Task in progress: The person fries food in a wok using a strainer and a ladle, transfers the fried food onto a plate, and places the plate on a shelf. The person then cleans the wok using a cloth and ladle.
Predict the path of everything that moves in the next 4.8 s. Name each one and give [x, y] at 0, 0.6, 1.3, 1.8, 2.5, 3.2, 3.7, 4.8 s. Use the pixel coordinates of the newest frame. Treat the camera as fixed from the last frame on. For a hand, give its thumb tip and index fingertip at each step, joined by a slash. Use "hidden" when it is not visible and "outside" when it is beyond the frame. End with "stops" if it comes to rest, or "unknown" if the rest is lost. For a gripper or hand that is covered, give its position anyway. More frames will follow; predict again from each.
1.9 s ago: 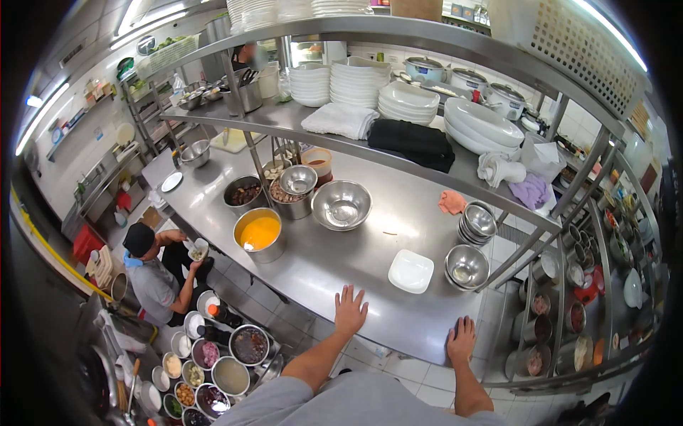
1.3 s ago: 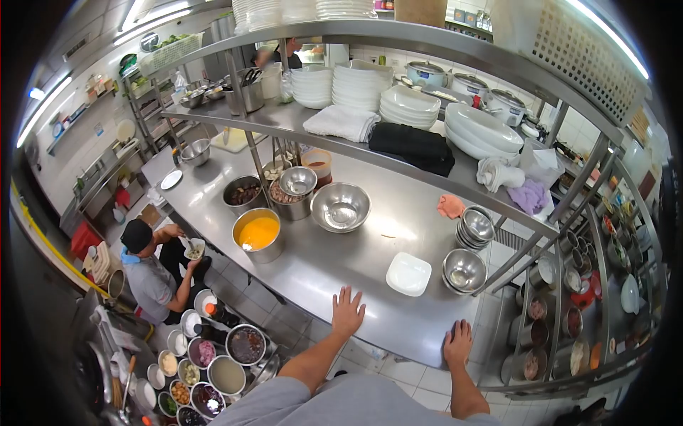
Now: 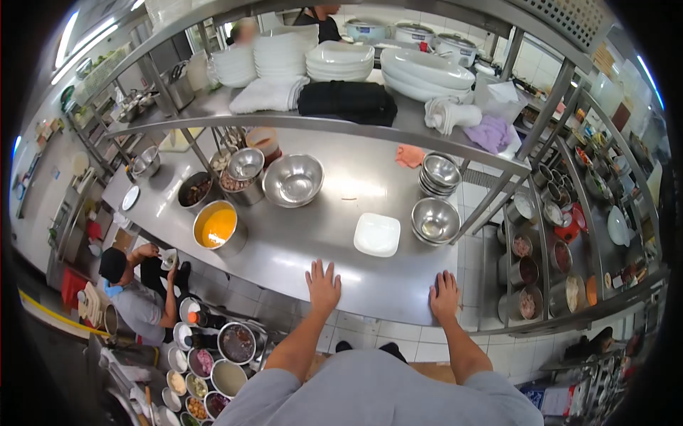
left hand: [338, 275]/[331, 262] [338, 275]/[332, 263] [340, 276]/[330, 259] [340, 277]/[331, 260] [362, 295]/[363, 278] [362, 294]/[361, 275] [354, 284]/[351, 270] [353, 284]/[347, 265]

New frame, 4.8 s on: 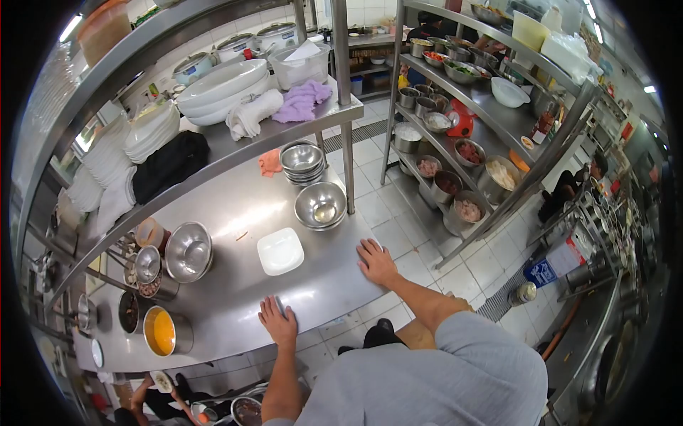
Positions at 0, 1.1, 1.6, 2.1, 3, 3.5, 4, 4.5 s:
left hand: [288, 307]/[271, 295] [287, 318]/[275, 308] [423, 411]/[421, 415] [462, 398]/[461, 397] [479, 369]/[477, 369] [491, 370]/[489, 367] [506, 355]/[505, 355] [544, 344]/[540, 345]
right hand: [362, 261]/[361, 245] [321, 296]/[307, 277] [315, 330]/[293, 317] [303, 361]/[283, 355] [363, 416]/[364, 414] [405, 396]/[402, 395] outside outside

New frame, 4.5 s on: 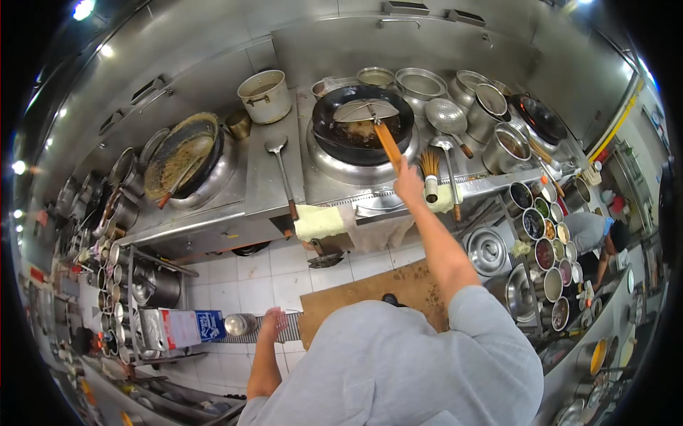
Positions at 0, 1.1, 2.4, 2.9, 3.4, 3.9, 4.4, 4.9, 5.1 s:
wire mesh strainer with wooden handle: [377, 120] [391, 125] [400, 108] [393, 102] [393, 115] [387, 106] [396, 107] [402, 99] [388, 107]
left hand: [278, 307]/[281, 306] [390, 290]/[396, 283] [389, 290]/[395, 285] [381, 291]/[387, 283] [385, 285]/[390, 278] [390, 282]/[395, 275] [390, 282]/[395, 276] [384, 285]/[390, 279] [386, 286]/[392, 280]
right hand: [401, 176]/[406, 154] [391, 160]/[392, 161] [411, 170]/[416, 147] [420, 164]/[419, 142] [456, 164]/[444, 144] [444, 148]/[431, 128] [455, 147]/[442, 127] [459, 147]/[450, 124] [447, 151]/[436, 131]

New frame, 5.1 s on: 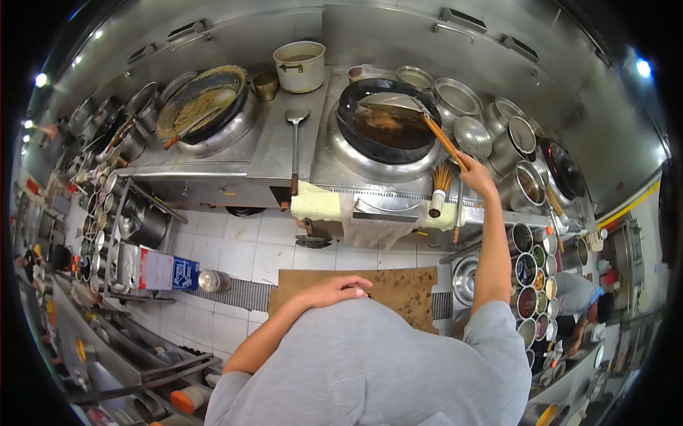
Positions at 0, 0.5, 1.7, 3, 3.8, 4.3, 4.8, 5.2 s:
wire mesh strainer with wooden handle: [418, 111] [430, 121] [406, 108] [391, 133] stops
left hand: [362, 289]/[370, 284] [364, 292]/[372, 285] [369, 295]/[376, 288] [442, 304]/[444, 303] [389, 282]/[389, 276] [376, 283]/[374, 277] [388, 285]/[386, 278] [395, 282]/[395, 275]
right hand: [464, 172]/[459, 149] [477, 182]/[471, 158] [420, 167]/[425, 145] [452, 421]/[464, 423] [425, 237]/[420, 237] [421, 226]/[417, 227] [424, 250]/[425, 249] [394, 267]/[389, 269]

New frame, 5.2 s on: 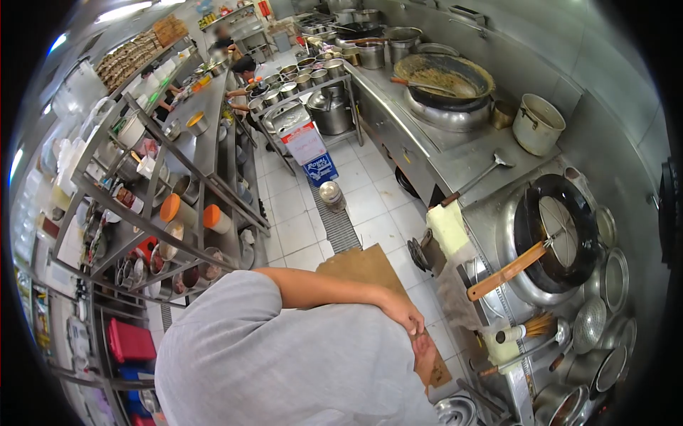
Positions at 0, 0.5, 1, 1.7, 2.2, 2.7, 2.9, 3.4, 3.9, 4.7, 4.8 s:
wire mesh strainer with wooden handle: [547, 243] [547, 243] [549, 242] [572, 262] [572, 256] [582, 250] [583, 250] [582, 246] [573, 245] [566, 231] [566, 236]
left hand: [413, 331]/[421, 330] [416, 328]/[425, 328] [414, 308]/[423, 311] [406, 304]/[417, 309] [405, 298]/[415, 302] [402, 300]/[413, 305] [401, 299]/[411, 303] [399, 297]/[411, 302] [398, 297]/[409, 302] [400, 290]/[412, 295] [401, 292]/[412, 297]
right hand: [433, 335]/[428, 332] [497, 299]/[481, 284] [489, 289]/[505, 297] [518, 326]/[545, 314] [529, 343]/[554, 320] [539, 296]/[559, 285] [537, 280]/[557, 278] [528, 298]/[551, 287] [529, 298]/[549, 286] [519, 303]/[545, 287] [521, 305]/[545, 291]

